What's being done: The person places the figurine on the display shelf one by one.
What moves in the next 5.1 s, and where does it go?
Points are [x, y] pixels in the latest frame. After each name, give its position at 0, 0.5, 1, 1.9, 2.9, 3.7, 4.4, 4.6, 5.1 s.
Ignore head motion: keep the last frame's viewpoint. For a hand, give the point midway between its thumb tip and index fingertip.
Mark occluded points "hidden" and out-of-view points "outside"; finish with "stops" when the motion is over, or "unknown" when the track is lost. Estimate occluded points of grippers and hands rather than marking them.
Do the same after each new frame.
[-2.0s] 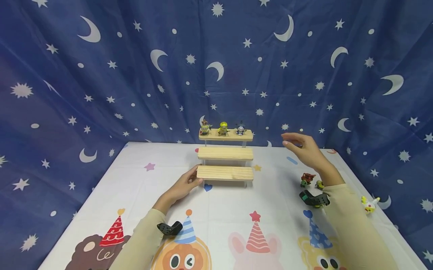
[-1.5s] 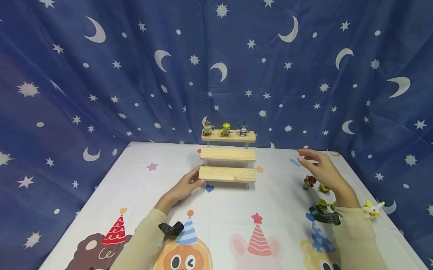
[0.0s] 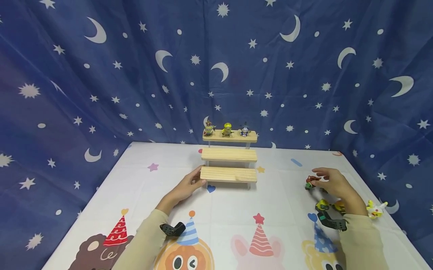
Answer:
orange fox figurine in green shirt: [310, 182] [310, 182] [310, 182] [308, 181] [296, 173] [273, 177] [246, 166] [238, 163] [223, 158]
right hand: [312, 177] [313, 178] [312, 179] [308, 178] [294, 167] [271, 172] [243, 162] [235, 158] [221, 153]

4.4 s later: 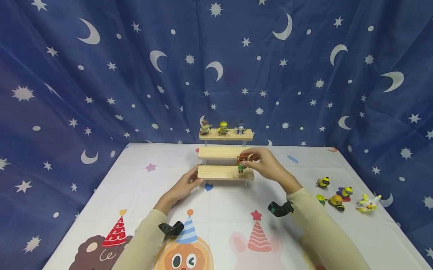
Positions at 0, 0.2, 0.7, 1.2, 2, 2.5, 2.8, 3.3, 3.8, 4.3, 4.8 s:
orange fox figurine in green shirt: [242, 164] [233, 160] [219, 156] [209, 150] [204, 147] stops
right hand: [239, 160] [231, 157] [217, 151] [206, 145] [200, 142] [199, 142] [199, 142] [199, 142] [199, 142] [198, 142] [203, 138]

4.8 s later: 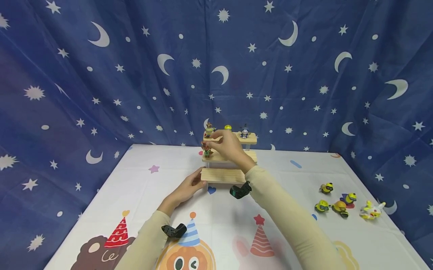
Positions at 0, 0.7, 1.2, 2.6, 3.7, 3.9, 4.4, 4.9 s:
right hand: [207, 140] [222, 146] [235, 155] [308, 183] [321, 202] stops

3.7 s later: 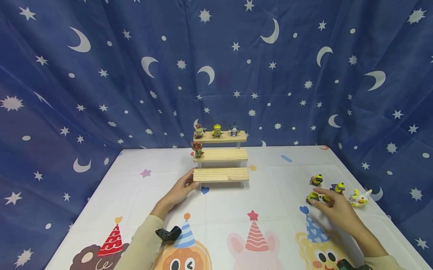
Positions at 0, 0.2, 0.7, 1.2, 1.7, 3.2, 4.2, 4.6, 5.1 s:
yellow and green minion figurine: [313, 198] [313, 198] [311, 197] [311, 197] [309, 196] [264, 176] [243, 163] [234, 158] [223, 151]
right hand: [310, 194] [310, 194] [312, 196] [311, 195] [309, 193] [264, 173] [243, 160] [234, 155] [223, 147]

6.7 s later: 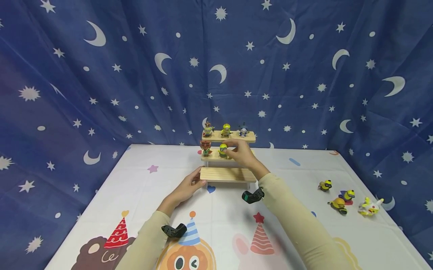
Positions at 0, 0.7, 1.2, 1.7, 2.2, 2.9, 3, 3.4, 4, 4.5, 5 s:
right hand: [222, 146] [221, 147] [221, 147] [222, 147] [233, 149] [263, 162] [269, 165] [295, 180] [329, 194] [343, 202] [339, 203]

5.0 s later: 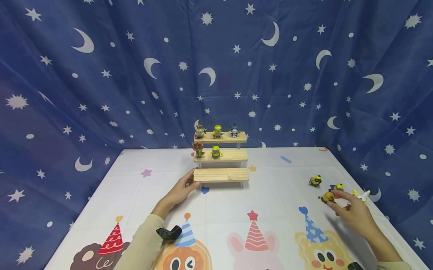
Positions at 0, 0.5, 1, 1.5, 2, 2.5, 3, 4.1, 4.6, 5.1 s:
yellow and orange minion figurine: [328, 198] [328, 199] [322, 206] [324, 201] [317, 192] [301, 184] [286, 172] [254, 154] [244, 151] [236, 151]
right hand: [328, 197] [329, 196] [322, 202] [322, 202] [317, 192] [301, 181] [287, 168] [253, 151] [243, 149] [235, 147]

